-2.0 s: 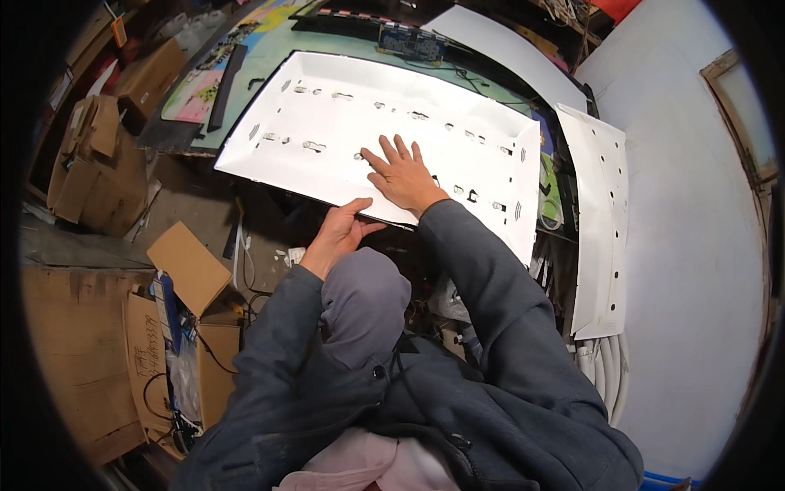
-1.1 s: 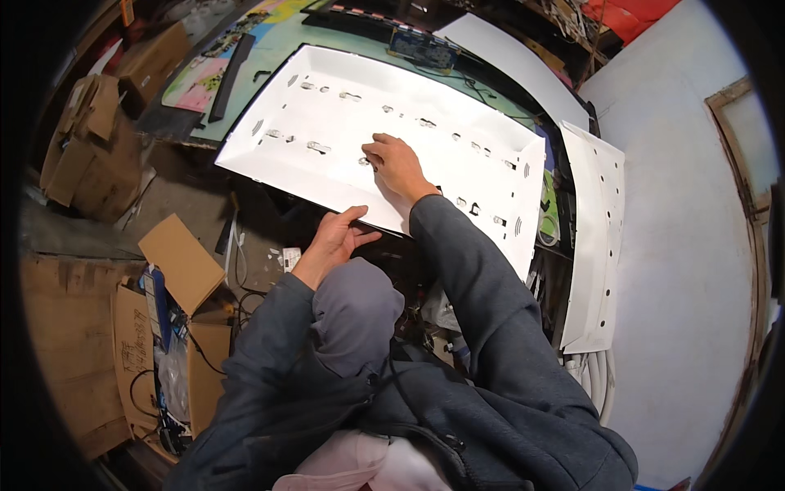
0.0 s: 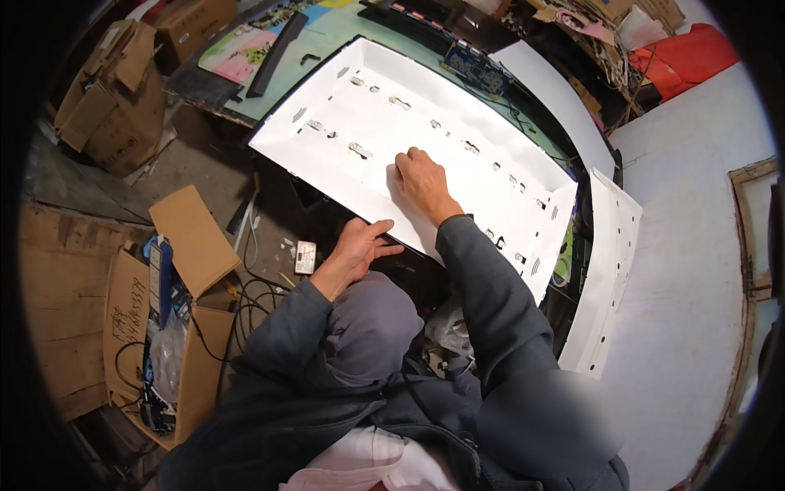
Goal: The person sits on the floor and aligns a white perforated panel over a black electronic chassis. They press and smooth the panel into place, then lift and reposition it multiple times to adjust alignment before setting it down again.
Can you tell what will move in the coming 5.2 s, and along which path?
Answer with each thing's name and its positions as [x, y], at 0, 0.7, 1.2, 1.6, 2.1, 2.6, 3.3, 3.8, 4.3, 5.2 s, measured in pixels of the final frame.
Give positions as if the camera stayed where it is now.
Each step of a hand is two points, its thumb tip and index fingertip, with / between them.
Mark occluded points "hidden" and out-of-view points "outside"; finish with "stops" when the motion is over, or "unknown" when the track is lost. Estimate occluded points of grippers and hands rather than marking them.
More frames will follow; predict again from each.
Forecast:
left hand: [391, 222]/[395, 221] [389, 233]/[389, 249] [392, 163]/[392, 163] [396, 162]/[395, 161] [401, 163]/[396, 162] [402, 160]/[399, 159] [401, 166]/[397, 166] [394, 167]/[392, 169] [345, 264]/[345, 260] [432, 281]/[468, 230]
right hand: [401, 173]/[403, 169] [399, 172]/[402, 167] [406, 170]/[405, 163] [410, 171]/[406, 166] [415, 169]/[413, 165] [412, 167]/[416, 166] [409, 171]/[411, 169] [408, 170]/[407, 168] [458, 213]/[459, 203] [485, 226]/[484, 226]

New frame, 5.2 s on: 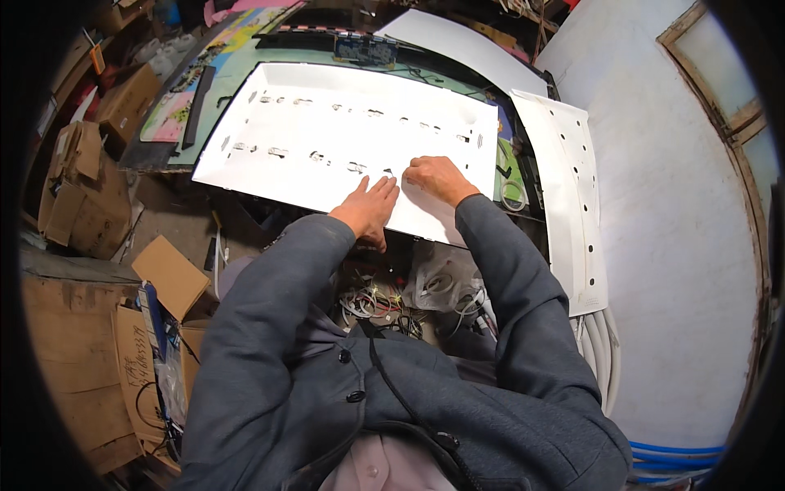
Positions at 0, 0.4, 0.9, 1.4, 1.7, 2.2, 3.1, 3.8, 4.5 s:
left hand: [380, 245]/[397, 187] [379, 234]/[396, 187] [381, 235]/[393, 202] [381, 234]/[397, 196] [381, 233]/[401, 192] [380, 234]/[401, 192] [381, 233]/[398, 199] [382, 234]/[403, 192] [382, 234]/[403, 192]

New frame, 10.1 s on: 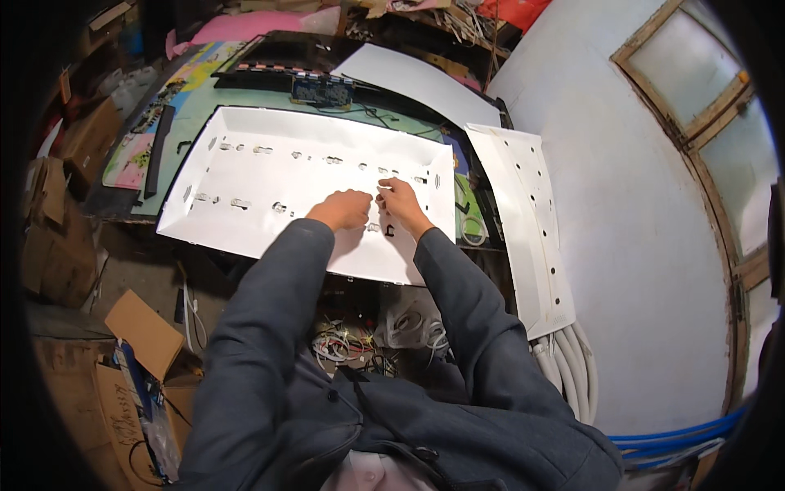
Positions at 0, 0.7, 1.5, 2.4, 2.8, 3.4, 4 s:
left hand: [366, 220]/[362, 208] [372, 192]/[373, 187] [375, 194]/[375, 180] [373, 195]/[374, 181] [373, 194]/[373, 179] [372, 198]/[374, 178] [433, 262]/[443, 236]
right hand: [381, 188]/[379, 186] [386, 179]/[379, 174] [383, 176]/[386, 176] [384, 178]/[383, 176] [381, 178]/[388, 177] [440, 256]/[443, 259] [455, 255]/[448, 255]

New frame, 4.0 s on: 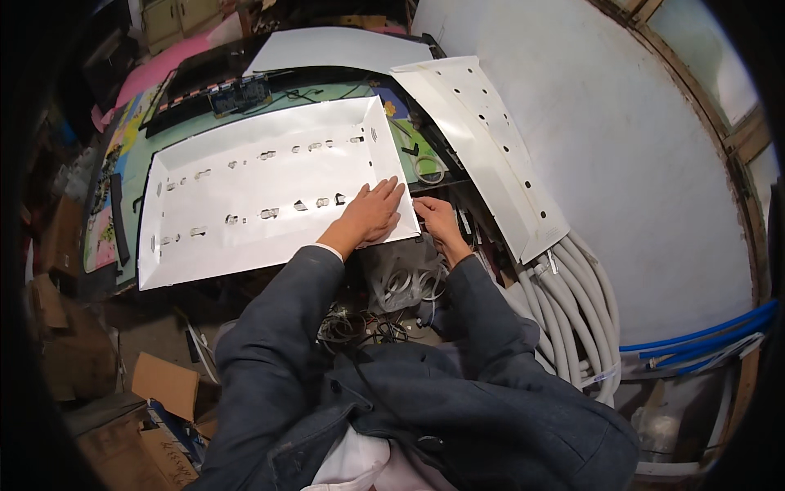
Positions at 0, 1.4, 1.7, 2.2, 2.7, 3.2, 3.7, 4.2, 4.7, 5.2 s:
white perforated panel: [254, 189] [262, 190] stops
left hand: [394, 216]/[397, 186] [270, 203]/[277, 186] [157, 253]/[147, 240] [146, 269]/[142, 265] [147, 267]/[147, 265] [152, 270]/[145, 267] [144, 268]/[145, 266] [145, 266]/[145, 266] [142, 263]/[143, 262] [138, 263]/[139, 263]
right hand: [415, 201]/[409, 204] [407, 202]/[411, 187] [411, 198]/[413, 184] [421, 198]/[423, 181] [419, 198]/[422, 181] [419, 198]/[422, 181] [428, 197]/[432, 179] [423, 197]/[426, 181] [419, 202]/[422, 186] [409, 202]/[413, 195]

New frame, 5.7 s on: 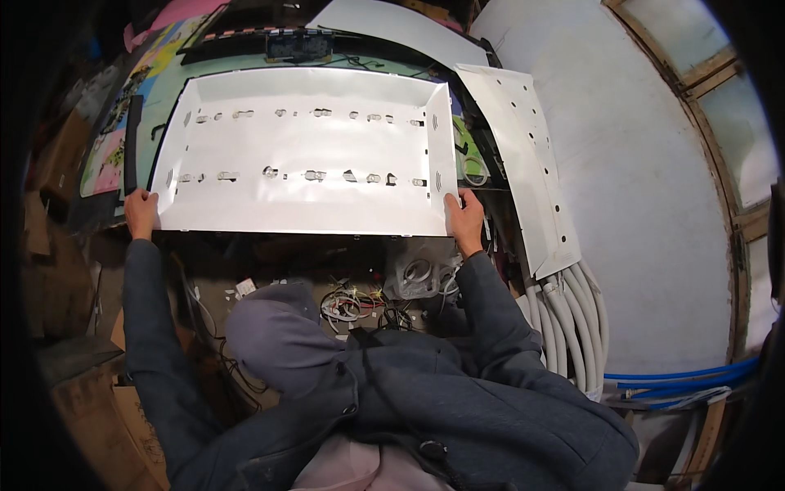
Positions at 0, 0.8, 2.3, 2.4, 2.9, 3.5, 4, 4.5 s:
left hand: [152, 196]/[145, 199] [147, 187]/[140, 191] [154, 184]/[149, 185] [155, 184]/[150, 187] [154, 192]/[153, 194] [167, 200]/[166, 194] [157, 197]/[157, 197] [159, 194]/[158, 198]
right hand: [448, 196]/[451, 193] [443, 186]/[453, 186] [444, 176]/[444, 175] [443, 180]/[445, 177] [443, 208]/[440, 199] [440, 204]/[438, 195] [433, 192]/[429, 184] [439, 182]/[436, 177]

